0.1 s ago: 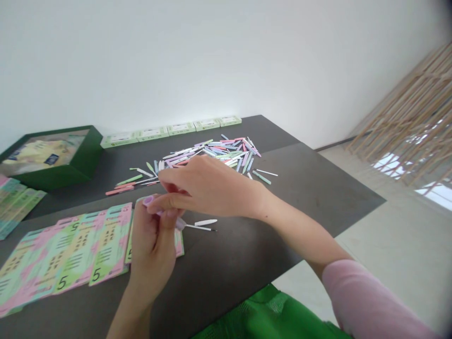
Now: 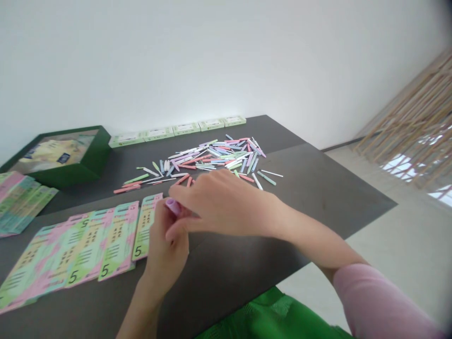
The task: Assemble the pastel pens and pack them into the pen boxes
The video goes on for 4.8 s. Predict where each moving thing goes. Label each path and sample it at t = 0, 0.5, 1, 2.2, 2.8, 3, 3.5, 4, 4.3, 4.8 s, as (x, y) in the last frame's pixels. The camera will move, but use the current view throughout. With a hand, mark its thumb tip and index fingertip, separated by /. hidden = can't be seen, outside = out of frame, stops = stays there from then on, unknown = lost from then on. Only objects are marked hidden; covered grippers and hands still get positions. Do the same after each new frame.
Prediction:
lilac pen barrel: (174, 208) (196, 195) (210, 187) (199, 183) (163, 207) (161, 210) (154, 216) (145, 209) (171, 200) (191, 211)
small white pen plunger: (192, 203) (192, 203) (192, 203) (192, 203) (192, 203) (192, 203) (192, 203) (192, 203) (192, 203) (218, 205)
left hand: (185, 209)/(183, 212) (198, 211)/(192, 198) (211, 217)/(196, 193) (207, 188)/(212, 192) (174, 210)/(173, 212) (169, 216)/(168, 217) (162, 217)/(167, 216) (147, 211)/(158, 205) (174, 207)/(175, 204) (192, 209)/(187, 215)
right hand: (162, 218)/(183, 206) (190, 205)/(192, 204) (208, 191)/(204, 189) (180, 161)/(196, 166) (203, 203)/(202, 199) (193, 208)/(191, 205) (200, 206)/(201, 202) (199, 205)/(199, 203) (203, 203)/(204, 202) (224, 208)/(226, 205)

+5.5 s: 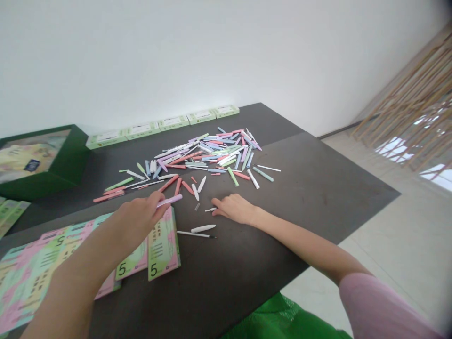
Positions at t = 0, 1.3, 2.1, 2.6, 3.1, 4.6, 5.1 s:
lilac pen barrel: (167, 202) (110, 247) (136, 243) (139, 250) (136, 253) (115, 254) (77, 259)
tiny metal pen spring: (197, 206) (200, 203) (146, 193) (103, 242) (103, 243) hidden hidden
left hand: (170, 205)/(164, 208) (114, 250)/(129, 247) (134, 252)/(148, 251) (136, 261)/(153, 252) (136, 263)/(148, 251) (109, 273)/(137, 263) (78, 260)/(119, 266)
right hand: (213, 214)/(216, 206) (203, 198)/(200, 197) (140, 193)/(143, 195) (77, 249)/(107, 231) (92, 261)/(104, 238) (115, 246)/(80, 232) unknown

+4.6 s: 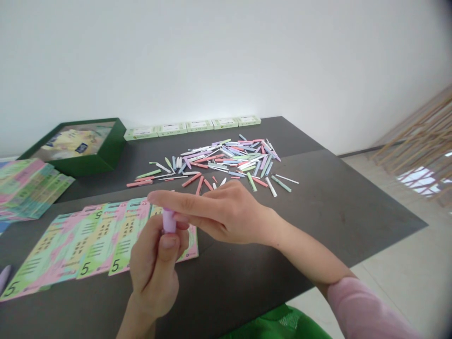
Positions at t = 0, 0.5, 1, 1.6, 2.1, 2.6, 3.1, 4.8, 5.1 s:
lilac pen barrel: (169, 225) (164, 217) (201, 193) (211, 199) (207, 177) (200, 186) (185, 187) (203, 202) (202, 199)
left hand: (167, 238)/(182, 238) (162, 219)/(185, 231) unknown
right hand: (180, 216)/(150, 201) (131, 198)/(172, 208) (182, 183)/(193, 186) (204, 192)/(208, 194) (209, 146)/(216, 168) (210, 153)/(211, 172) (208, 167)/(203, 177) (219, 181)/(205, 181) (221, 180)/(205, 179)

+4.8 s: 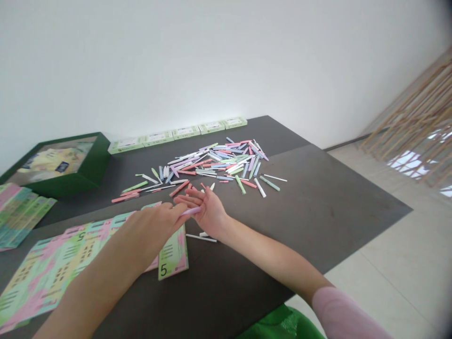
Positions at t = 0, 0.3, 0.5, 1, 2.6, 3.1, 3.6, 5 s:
lilac pen barrel: (189, 212) (188, 209) (188, 207) (179, 201) hidden (181, 202) hidden (165, 222)
right hand: (205, 188)/(189, 190) (207, 187)/(188, 188) (211, 180)/(187, 181) (201, 158)/(175, 156) (200, 185)/(180, 187) (207, 181)/(186, 179) (208, 184)/(189, 181) (173, 215)/(171, 219)

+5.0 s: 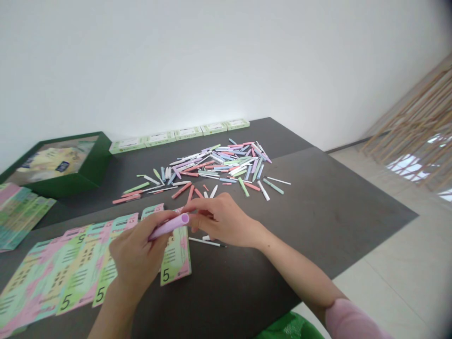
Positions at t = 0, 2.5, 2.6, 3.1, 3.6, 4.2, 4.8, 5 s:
lilac pen barrel: (169, 227) (153, 275) (149, 273) (170, 218) (193, 202) (204, 215) (187, 206) (188, 201)
left hand: (161, 217)/(171, 213) (160, 226)/(169, 223) (159, 226)/(169, 222) (181, 228)/(170, 199) unknown
right hand: (178, 220)/(175, 224) (139, 307)/(171, 281) (138, 307)/(171, 266) (185, 211)/(186, 214) (213, 190)/(209, 197) (206, 206)/(207, 210) (183, 209)/(190, 210) (221, 166)/(203, 175)

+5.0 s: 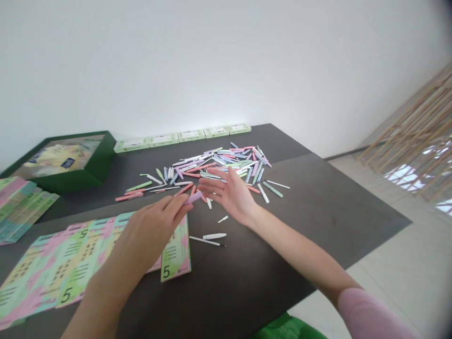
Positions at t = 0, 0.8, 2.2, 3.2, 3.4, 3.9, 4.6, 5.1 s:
lilac pen barrel: (192, 199) hidden (178, 227) (181, 227) (182, 227) (180, 226) (165, 228) (170, 227)
right hand: (225, 167)/(207, 176) (217, 190)/(203, 188) (196, 225)/(195, 217) unknown

